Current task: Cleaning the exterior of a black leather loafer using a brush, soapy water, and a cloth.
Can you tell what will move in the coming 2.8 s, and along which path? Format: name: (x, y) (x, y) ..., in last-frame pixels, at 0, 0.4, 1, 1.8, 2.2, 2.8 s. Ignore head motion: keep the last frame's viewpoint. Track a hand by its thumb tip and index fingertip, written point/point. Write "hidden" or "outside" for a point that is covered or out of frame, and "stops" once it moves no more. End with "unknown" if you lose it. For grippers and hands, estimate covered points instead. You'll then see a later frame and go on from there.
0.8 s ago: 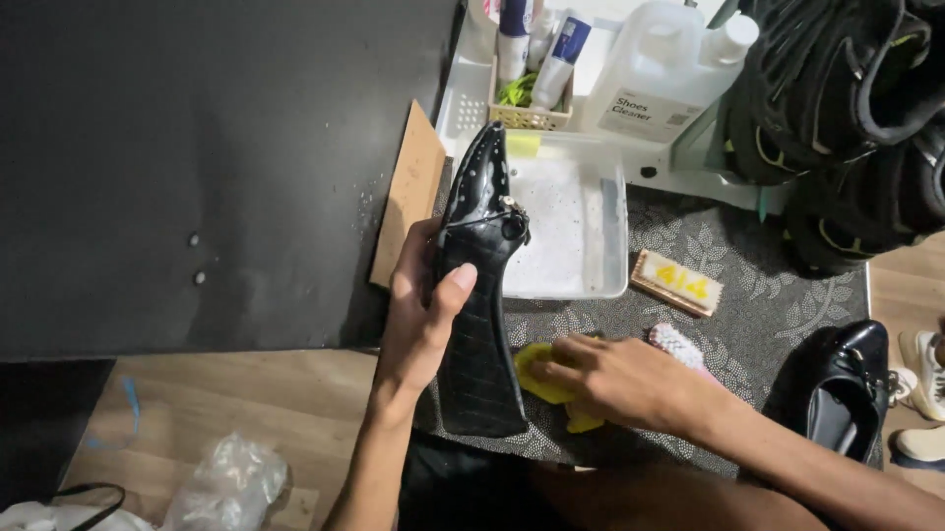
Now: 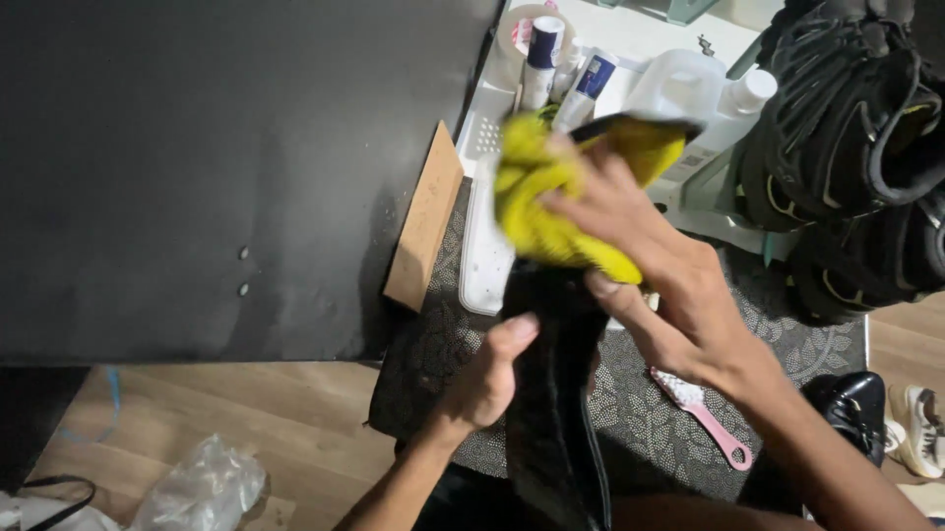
black leather loafer: (555, 347) (572, 325) (541, 297) (540, 324) (542, 274) (567, 316)
yellow cleaning cloth: (569, 199) (757, 262) (644, 384) (597, 228) (548, 281) (832, 195)
left hand: (532, 324)/(566, 320) (553, 374)/(568, 294) (529, 329)/(533, 270) (571, 310)/(568, 249) (446, 265)/(432, 216) (519, 283)/(518, 258)
right hand: (593, 277)/(559, 211) (739, 245)/(666, 238) (761, 286)/(679, 298) (598, 272)/(555, 239) (571, 313)/(501, 301) (903, 195)/(926, 116)

